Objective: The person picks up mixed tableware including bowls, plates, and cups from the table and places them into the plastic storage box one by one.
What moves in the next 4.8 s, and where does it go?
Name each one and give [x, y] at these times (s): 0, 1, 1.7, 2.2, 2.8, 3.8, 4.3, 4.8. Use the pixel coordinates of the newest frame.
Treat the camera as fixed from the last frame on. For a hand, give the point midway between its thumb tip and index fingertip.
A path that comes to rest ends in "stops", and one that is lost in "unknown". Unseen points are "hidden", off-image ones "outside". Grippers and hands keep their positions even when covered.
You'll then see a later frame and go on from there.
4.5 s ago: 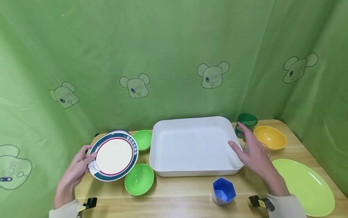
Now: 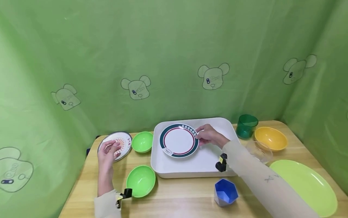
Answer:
white plate with orange sunburst: [116, 145] [116, 145] [116, 145] [116, 145] [116, 145] [117, 146] [114, 145] [119, 137]
left hand: [126, 141] [119, 143] [117, 146] [114, 148] [113, 149] [113, 156] [108, 154] [110, 146]
right hand: [204, 135] [201, 140] [202, 139] [204, 129] [222, 125] [231, 125] [229, 126] [226, 125]

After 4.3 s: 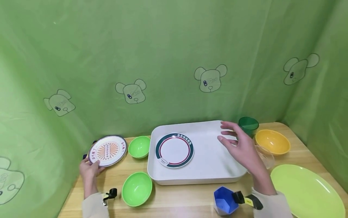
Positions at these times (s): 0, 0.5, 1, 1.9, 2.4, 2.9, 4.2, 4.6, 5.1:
white plate with orange sunburst: [108, 151] [112, 143] [130, 138] [176, 143] [187, 146] [188, 147] [181, 143] [176, 145] [175, 149]
left hand: [104, 159] [106, 151] [122, 142] [164, 138] [174, 139] [175, 140] [163, 139] [161, 138] [159, 138]
right hand: [228, 130] [224, 129] [220, 131] [216, 135] [216, 137] [217, 139] [207, 135] [202, 138] [199, 141]

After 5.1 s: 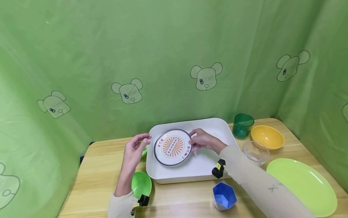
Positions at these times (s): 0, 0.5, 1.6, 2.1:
left hand: [157, 137] [157, 137] [163, 139] [165, 140]
right hand: [197, 139] [196, 140] [200, 134] [243, 134]

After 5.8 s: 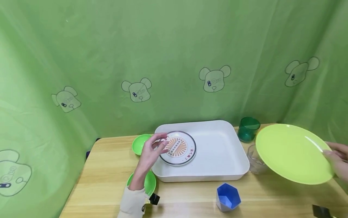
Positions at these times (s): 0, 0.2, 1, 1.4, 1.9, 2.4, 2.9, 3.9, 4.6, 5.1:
lime green plate: hidden hidden [226, 138] [211, 140] [200, 140] [198, 142] [197, 142] [184, 141] [176, 144] [176, 145]
left hand: [176, 137] [176, 137] [183, 133] [185, 134] [186, 133] [185, 135] [185, 135] [175, 135] [169, 136] [167, 141]

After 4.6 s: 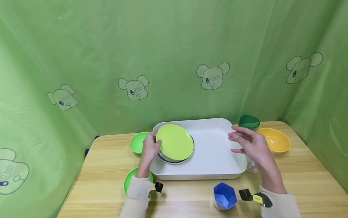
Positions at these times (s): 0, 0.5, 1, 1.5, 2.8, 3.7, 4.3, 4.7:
left hand: [167, 134] [165, 140] [168, 141] [168, 142] [149, 136] [142, 143] [139, 142] [137, 136]
right hand: [241, 130] [242, 130] [245, 129] [248, 129] [251, 130] stops

